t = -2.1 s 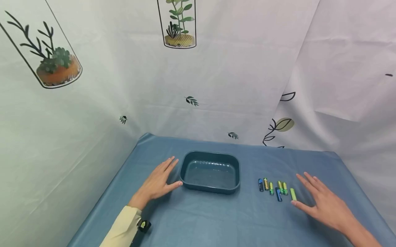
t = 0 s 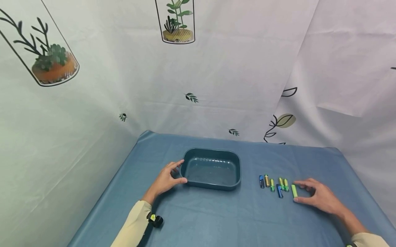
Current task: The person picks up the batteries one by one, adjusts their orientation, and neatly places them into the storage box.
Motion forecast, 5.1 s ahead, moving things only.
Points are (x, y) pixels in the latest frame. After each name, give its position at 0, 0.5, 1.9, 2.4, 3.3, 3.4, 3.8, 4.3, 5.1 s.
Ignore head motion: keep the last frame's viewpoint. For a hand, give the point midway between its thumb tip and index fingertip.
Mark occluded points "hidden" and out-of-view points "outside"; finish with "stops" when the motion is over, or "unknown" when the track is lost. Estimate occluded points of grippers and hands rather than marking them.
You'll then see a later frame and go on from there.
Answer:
light green battery: (295, 191) (295, 191) (288, 177) (275, 167) (245, 154) (242, 154) (234, 150) (223, 151) (203, 156)
right hand: (293, 194) (293, 195) (288, 180) (274, 170) (243, 158) (240, 157) (231, 153) (219, 153) (201, 159)

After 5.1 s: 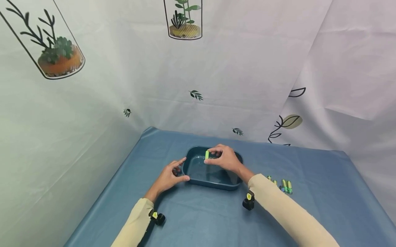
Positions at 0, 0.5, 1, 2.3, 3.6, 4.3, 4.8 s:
light green battery: (207, 155) (200, 157) (198, 158) (196, 161) (195, 163) (191, 165) (191, 165)
right hand: (204, 158) (197, 159) (194, 160) (191, 164) (190, 167) (190, 166) (193, 162)

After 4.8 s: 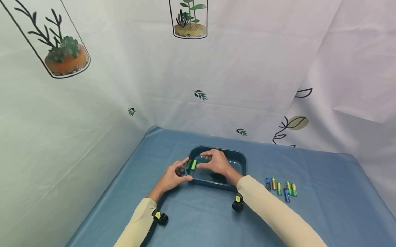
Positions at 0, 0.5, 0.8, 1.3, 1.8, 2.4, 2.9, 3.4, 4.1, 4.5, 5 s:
right hand: (196, 162) (212, 155) (230, 155) (264, 161) (285, 171) (297, 181) (295, 188) stops

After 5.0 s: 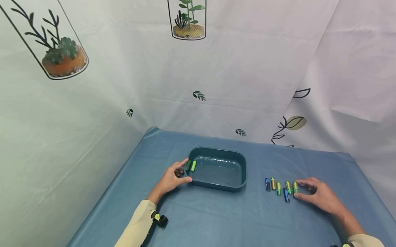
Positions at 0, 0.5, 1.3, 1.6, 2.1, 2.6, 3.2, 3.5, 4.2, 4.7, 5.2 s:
green and gold battery: (295, 188) (295, 181) (280, 164) (270, 158) (254, 153) (240, 151) (224, 152) (217, 151) (206, 154) (202, 156) (201, 159)
right hand: (295, 190) (294, 184) (279, 166) (270, 160) (254, 155) (238, 153) (222, 153) (215, 154) (203, 157) (199, 158) (197, 161)

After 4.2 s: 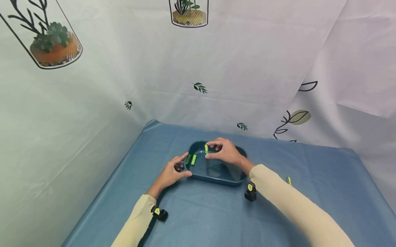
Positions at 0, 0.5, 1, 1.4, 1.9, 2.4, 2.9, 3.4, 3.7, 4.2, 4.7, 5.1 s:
green and gold battery: (207, 149) (203, 151) (201, 154) (200, 155) (198, 158) stops
right hand: (204, 152) (199, 153) (197, 156) (197, 157) (194, 161) (194, 162) (194, 163) (193, 162) (194, 162) (204, 155) (237, 156) (266, 162)

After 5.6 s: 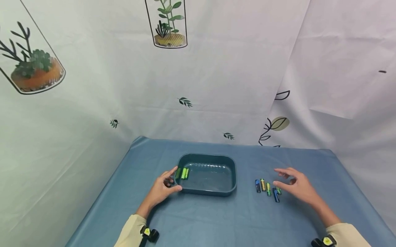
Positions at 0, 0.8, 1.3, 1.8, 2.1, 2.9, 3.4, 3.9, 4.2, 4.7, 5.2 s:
green and gold battery: (278, 189) (278, 189) (278, 189) (278, 187) (278, 187) (279, 185) (279, 184) (280, 179) (276, 175) (265, 168) (254, 164)
right hand: (274, 178) (279, 185) (276, 187) (276, 189) (276, 189) (278, 188) (279, 186) (279, 181) (275, 178) (264, 171) (252, 168)

